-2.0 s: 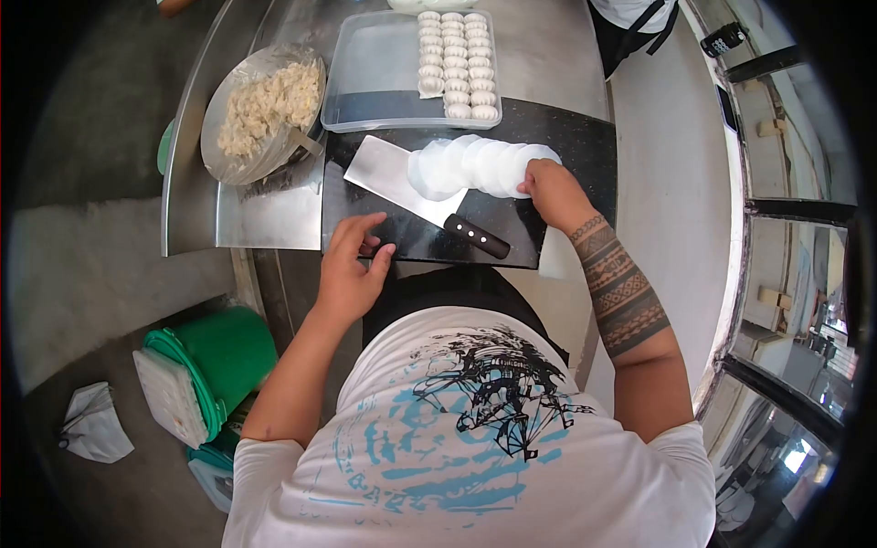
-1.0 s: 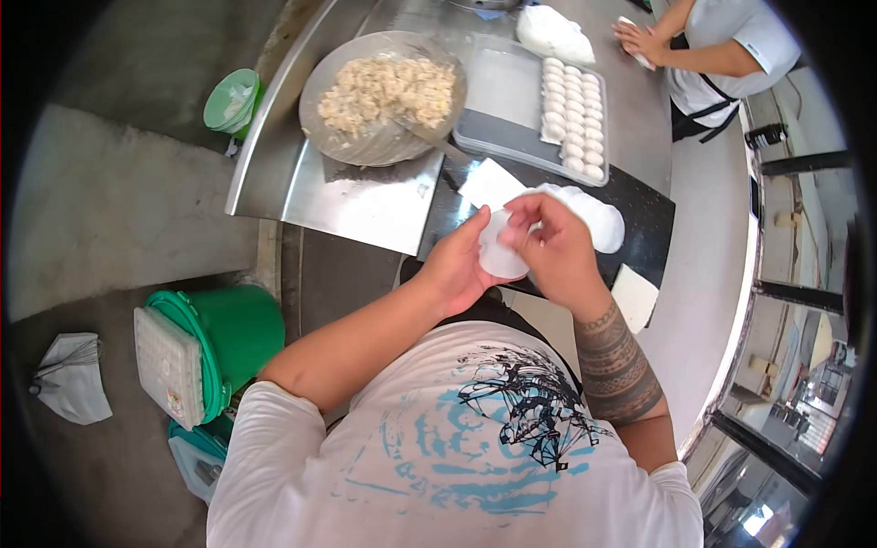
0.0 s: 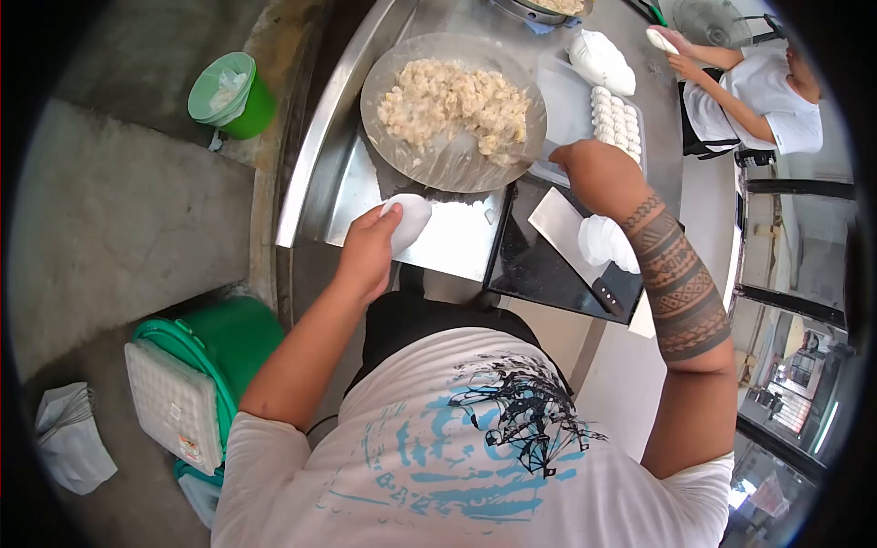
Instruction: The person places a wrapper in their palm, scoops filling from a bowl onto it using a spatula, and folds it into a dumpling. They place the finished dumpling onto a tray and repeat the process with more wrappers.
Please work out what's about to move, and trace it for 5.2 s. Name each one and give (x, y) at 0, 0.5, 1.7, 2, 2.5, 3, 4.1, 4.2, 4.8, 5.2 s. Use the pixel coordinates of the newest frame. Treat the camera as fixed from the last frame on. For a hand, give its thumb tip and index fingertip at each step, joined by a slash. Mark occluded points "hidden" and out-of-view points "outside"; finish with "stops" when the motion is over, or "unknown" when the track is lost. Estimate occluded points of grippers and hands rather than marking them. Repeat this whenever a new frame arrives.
white dumpling wrapper: (406, 221) (436, 219) (431, 220) (433, 207) (416, 192) (468, 215) (682, 441) (672, 448) (645, 485) (641, 484)
metal filling spatula: (528, 160) (466, 216) (496, 215) (521, 172) (517, 164) hidden (538, 181) stops
left hand: (397, 204)/(415, 205) (401, 195)/(434, 191) (400, 191)/(434, 187) (401, 176)/(434, 173) (381, 160)/(419, 157) (421, 178)/(468, 170) (676, 462)/(696, 407) (660, 462)/(682, 429) (640, 483)/(659, 471) (636, 483)/(655, 473)
right hand: (574, 165)/(558, 158) (535, 245)/(503, 221) (580, 257)/(542, 229) (574, 226)/(549, 193) (578, 191)/(558, 176) (492, 231)/(502, 199) (686, 445)/(694, 432) (681, 450)/(689, 438) (661, 481)/(666, 471) (659, 480)/(661, 471)

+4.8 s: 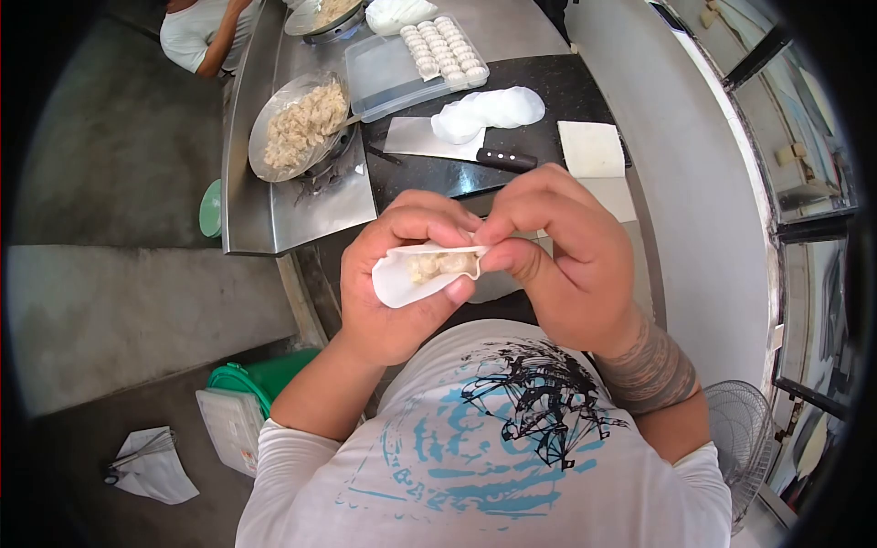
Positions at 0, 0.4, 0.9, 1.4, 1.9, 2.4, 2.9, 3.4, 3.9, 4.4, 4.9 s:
white dumpling wrapper: (426, 271) (444, 278) (391, 266) (324, 214) (287, 180) (284, 164) (311, 150) (407, 114) (428, 73) stops
left hand: (471, 286)/(444, 236) (482, 297)/(470, 252) (415, 289)/(392, 238) (322, 226)/(310, 189) (270, 191)/(273, 167) (272, 172)/(272, 154) (294, 151)/(300, 131) (384, 109)/(411, 101) (430, 79)/(422, 67) (434, 83)/(415, 60) (428, 133)/(422, 110)
right hand: (484, 257)/(494, 237) (496, 264)/(502, 248) (420, 252)/(427, 243) (335, 205)/(345, 198) (291, 172)/(299, 167) (277, 152)/(284, 149) (309, 140)/(309, 134) (433, 120)/(436, 70) (580, 143)/(576, 133) (575, 123)/(570, 119) (501, 89)/(499, 88)

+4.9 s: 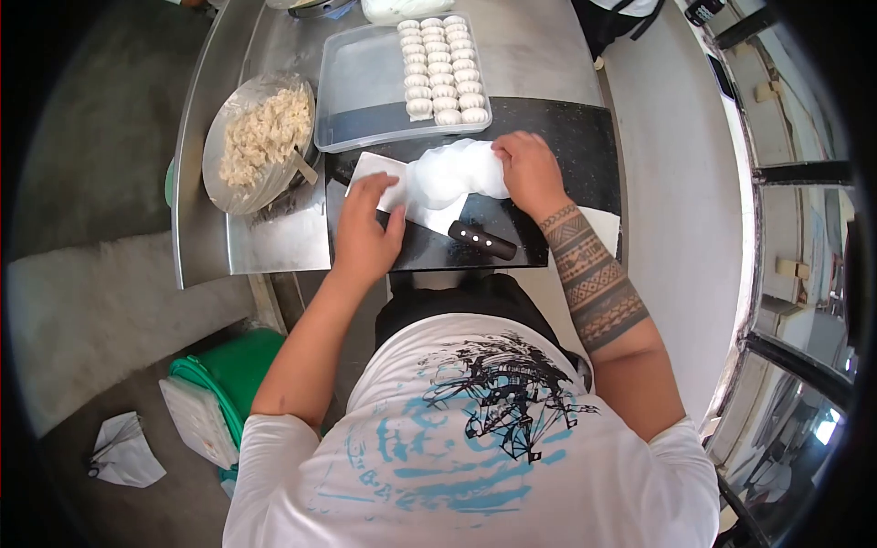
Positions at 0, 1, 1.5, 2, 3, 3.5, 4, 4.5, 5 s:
white dumpling wrapper: hidden (511, 175) (364, 268) (247, 239) (234, 238) (253, 236) (252, 233) (243, 239) (238, 240)
metal filling spatula: (304, 169) (304, 169) (304, 169) (304, 169) (305, 156) (284, 227) (311, 158) (286, 227) (298, 189)
left hand: (395, 208)/(393, 180) (371, 266)/(366, 243) (321, 199)/(392, 193) (248, 244)/(255, 228) (221, 228)/(235, 219) (230, 227)/(252, 215) (231, 223)/(250, 212) (221, 232)/(243, 217) (217, 233)/(236, 221)
right hand: (501, 152)/(499, 148) (525, 166)/(519, 168) (387, 241)/(392, 243) (262, 192)/(253, 180) (303, 155)/(295, 152) (290, 228)/(267, 221) (304, 164)/(291, 159) (285, 231)/(254, 228) (281, 202)/(259, 194)

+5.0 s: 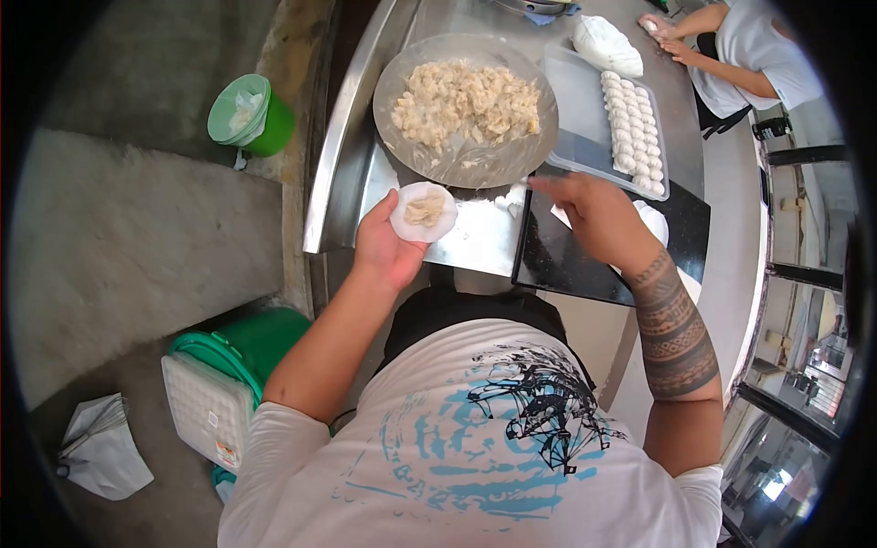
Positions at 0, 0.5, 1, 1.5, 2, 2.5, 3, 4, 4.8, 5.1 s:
white dumpling wrapper: (423, 212) (431, 214) (445, 206) (656, 324) (701, 431) (688, 453) (675, 454) (637, 344) (622, 279) (623, 284)
metal filling spatula: (504, 182) (471, 216) (537, 166) stops
left hand: (392, 192)/(423, 186) (399, 193)/(429, 187) (401, 175)/(438, 165) (652, 350)/(651, 278) (692, 447)/(705, 399) (681, 463)/(696, 437) (668, 460)/(677, 443) (632, 338)/(632, 301) (608, 275)/(610, 242) (606, 267)/(612, 244)
right hand: (573, 207)/(537, 183) (562, 245)/(524, 226) (520, 211)/(511, 191) (686, 379)/(702, 342) (708, 429)/(715, 416) (697, 448)/(702, 440) (689, 451)/(693, 444) (648, 344)/(655, 332) (631, 277)/(633, 268) (629, 279)/(633, 270)

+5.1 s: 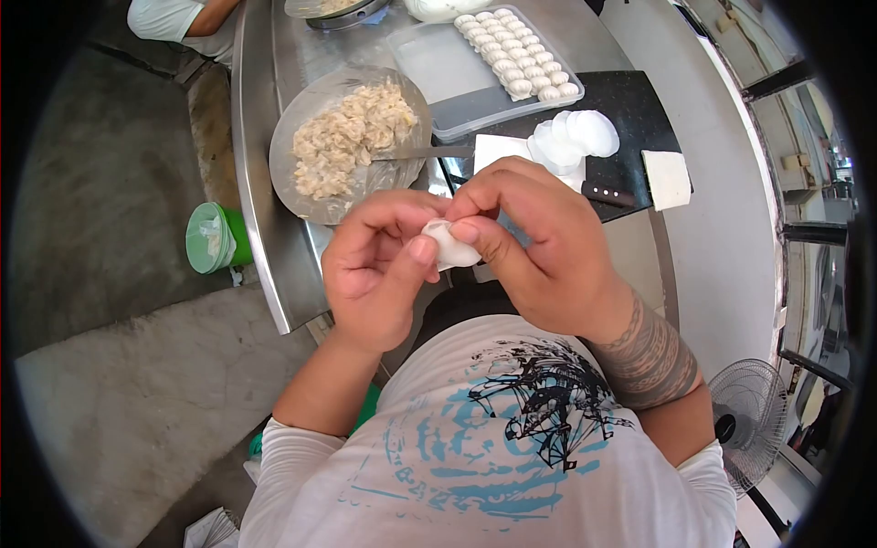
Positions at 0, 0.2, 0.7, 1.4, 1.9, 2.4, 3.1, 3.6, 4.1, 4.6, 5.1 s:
white dumpling wrapper: (451, 244) (478, 231) (559, 171) (531, 94) (524, 89) (530, 98) stops
white dumpling wrapper: hidden hidden hidden hidden (602, 132) (602, 132) (602, 132) (602, 132) (615, 132) (621, 142) (613, 147)
stack of round white wrappers: (573, 140) (573, 140) (573, 140) (573, 140) (573, 140) (573, 140) (573, 140) (570, 138) (576, 144) (564, 178) (548, 192)
left hand: (418, 240)/(422, 212) (445, 232)/(451, 207) (540, 160)/(560, 150) (538, 99)/(523, 93) (528, 90)/(504, 81) (539, 90)/(523, 68) (570, 129)/(554, 119) (565, 129)/(553, 122) (592, 136)/(590, 124) (613, 164)/(620, 140) (525, 159)/(525, 156)
right hand: (462, 233)/(464, 220) (492, 216)/(491, 207) (604, 210)/(587, 146) (669, 179)/(667, 153) (642, 151)/(634, 133) (647, 156)/(641, 143) (647, 159)/(644, 154) (642, 158)/(639, 153) (636, 153)/(635, 150) (634, 153)/(635, 155) (616, 138)/(616, 125)

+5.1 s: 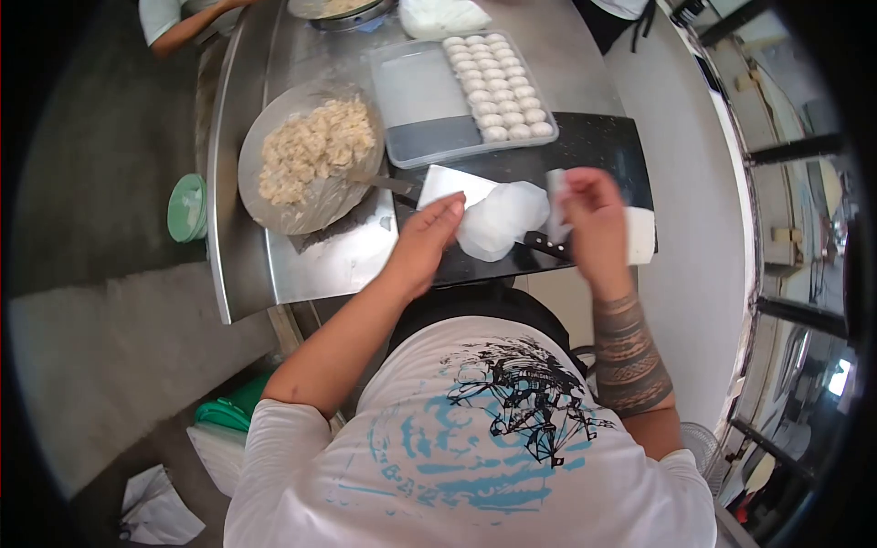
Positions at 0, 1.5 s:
white dumpling wrapper: (558, 203) (324, 253)
metal filling spatula: (384, 182) (325, 244)
left hand: (457, 204)/(466, 198) (287, 247)/(312, 232)
right hand: (560, 195)/(563, 182) (388, 234)/(349, 230)

